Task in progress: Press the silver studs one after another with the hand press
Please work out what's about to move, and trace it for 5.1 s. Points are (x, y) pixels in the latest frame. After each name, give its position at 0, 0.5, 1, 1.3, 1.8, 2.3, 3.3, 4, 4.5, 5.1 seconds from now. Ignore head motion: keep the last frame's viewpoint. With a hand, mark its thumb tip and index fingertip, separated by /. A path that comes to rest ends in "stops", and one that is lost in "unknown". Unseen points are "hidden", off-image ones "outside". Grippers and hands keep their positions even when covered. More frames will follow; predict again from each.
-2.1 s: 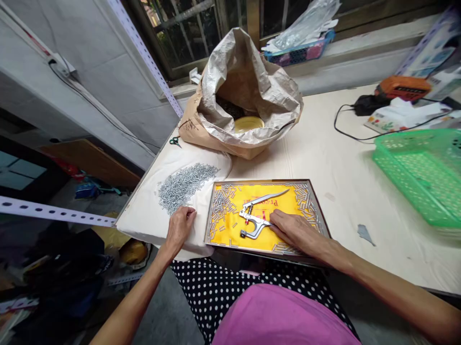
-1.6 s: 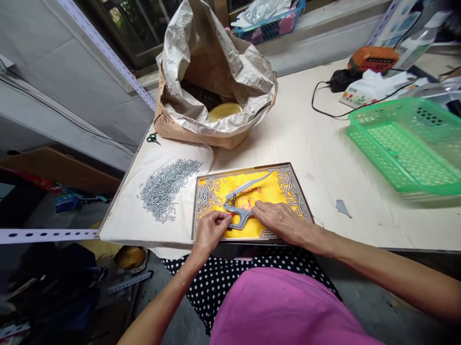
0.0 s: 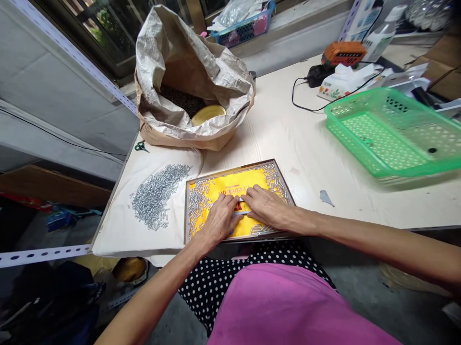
silver hand press pliers: (239, 209) (228, 207) (228, 207) (233, 204) (239, 207) (238, 209) (231, 209) stops
left hand: (241, 214)/(241, 204) (250, 223)/(252, 220) (230, 215)/(233, 212) (202, 218)/(202, 221) (168, 207)/(171, 206) (166, 210)/(169, 212) (228, 217)/(225, 225) (226, 221)/(224, 228) (226, 221)/(224, 230) (231, 218)/(226, 206)
right hand: (249, 209)/(247, 205) (247, 197)/(246, 193) (243, 189)/(246, 193) (252, 175)/(254, 178) (257, 179)/(259, 181) (249, 182)/(250, 183) (246, 213)/(241, 214) (246, 214)/(239, 216) (248, 215)/(235, 188) (247, 212)/(236, 193)

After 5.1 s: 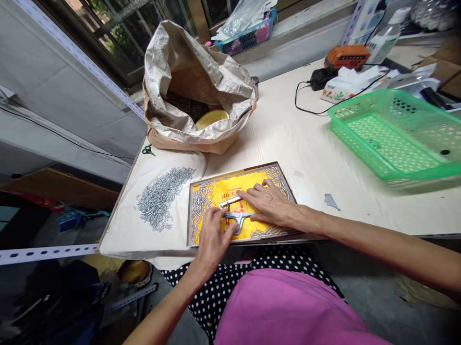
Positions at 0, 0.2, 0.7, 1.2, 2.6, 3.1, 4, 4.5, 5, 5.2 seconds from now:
silver hand press pliers: (236, 213) (242, 210) (246, 209) (238, 203) (248, 187) (270, 182) (273, 179) (270, 182) stops
left hand: (234, 220)/(229, 209) (246, 218)/(246, 195) (248, 214)/(245, 213) (243, 218)/(244, 213) (208, 216)/(204, 203) (189, 215)/(192, 223) (177, 202)/(181, 211) (174, 204)/(180, 213) (171, 205)/(176, 208) (171, 203)/(177, 208)
right hand: (250, 215)/(239, 195) (250, 217)/(239, 192) (251, 209)/(250, 210) (247, 210)/(242, 202) (265, 194)/(263, 196) (283, 195)/(281, 194) (286, 193)/(284, 192) (284, 194)/(281, 193) stops

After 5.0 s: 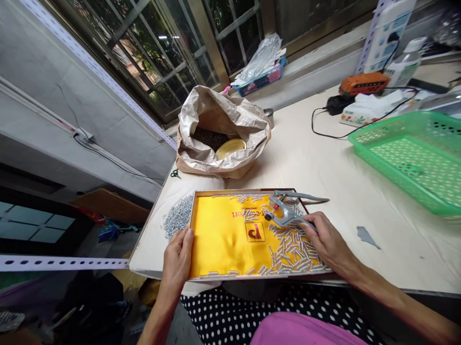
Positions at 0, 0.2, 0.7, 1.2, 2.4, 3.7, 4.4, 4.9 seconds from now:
silver hand press pliers: (287, 211) (287, 211) (283, 209) (284, 211) (282, 210) (232, 233) (252, 235) (246, 233)
left hand: (194, 228)/(198, 230) (195, 227)/(198, 230) (194, 231)/(196, 232) (196, 228)/(197, 232) (260, 221)/(270, 219) (213, 254)/(216, 246) (230, 275)/(234, 278) (193, 223)/(196, 223)
right hand: (302, 224)/(300, 223) (303, 224)/(301, 222) (301, 224)/(299, 223) (301, 224)/(297, 222) (298, 224)/(293, 221) (246, 236)/(245, 241) (264, 238)/(267, 243) (254, 233)/(258, 233)

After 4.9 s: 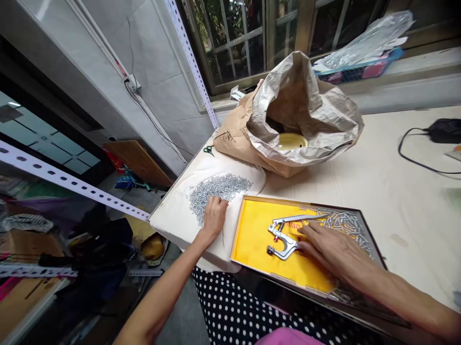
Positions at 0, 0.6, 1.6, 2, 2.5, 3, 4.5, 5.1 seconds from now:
silver hand press pliers: (287, 237) (288, 239) (277, 229) (278, 233) (279, 239) (280, 241) (285, 232) (271, 231)
small silver stud: hidden hidden (271, 239) (271, 244) (268, 252) (269, 254) hidden hidden
left hand: (225, 204)/(227, 206) (230, 198)/(229, 204) (276, 238)/(268, 244) (278, 244)/(269, 248) (274, 254)/(266, 255) (275, 255)/(266, 256) (286, 237)/(285, 234) (312, 269)/(308, 252)
right hand: (301, 241)/(302, 242) (307, 223)/(295, 220) (294, 232)/(291, 237) (296, 239)/(292, 244) (303, 252)/(293, 254) (291, 254)/(286, 226) (294, 236)/(289, 234) (292, 213)/(289, 216)

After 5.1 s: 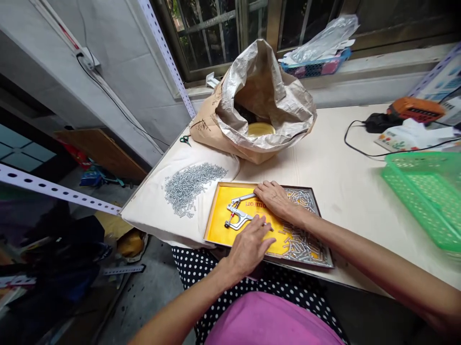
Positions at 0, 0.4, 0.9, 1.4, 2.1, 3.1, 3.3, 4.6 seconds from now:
silver hand press pliers: (241, 212) (242, 213) (253, 210) (242, 214) (247, 216) (248, 216) (247, 217) (259, 215)
left hand: (271, 237)/(269, 224) (227, 219)/(229, 223) (251, 209)/(250, 210) (192, 207)/(192, 211) (241, 221)/(234, 223) (242, 229)/(236, 232) (241, 230)/(237, 231) (260, 220)/(258, 213)
right hand: (259, 194)/(257, 197) (260, 198)/(257, 199) (261, 198)/(257, 202) (254, 224)/(256, 225) (266, 221)/(265, 226) (269, 225)/(263, 229) (267, 225)/(262, 229) (264, 216)/(265, 215)

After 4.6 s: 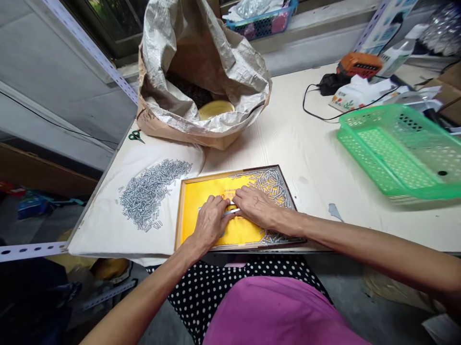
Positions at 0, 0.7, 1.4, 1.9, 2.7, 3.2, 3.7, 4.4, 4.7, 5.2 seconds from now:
silver hand press pliers: (232, 208) (218, 213) (236, 214) (243, 207) (218, 213) (218, 215) stops
small silver stud: hidden hidden hidden hidden (200, 218) (208, 228) (210, 231) stops
left hand: (233, 213)/(231, 206) (239, 226)/(239, 224) (168, 195)/(165, 200) (168, 193)/(170, 194) (195, 224)/(199, 225) (210, 225)/(206, 230) (214, 230)/(209, 234) (216, 232)/(210, 239) stops
right hand: (236, 208)/(238, 206) (233, 190)/(233, 193) (249, 185)/(250, 184) (253, 179)/(259, 180) (224, 192)/(226, 192) (238, 217)/(236, 224) (239, 218)/(235, 224) (233, 222)/(223, 196) (233, 221)/(226, 196) (229, 214)/(227, 194)

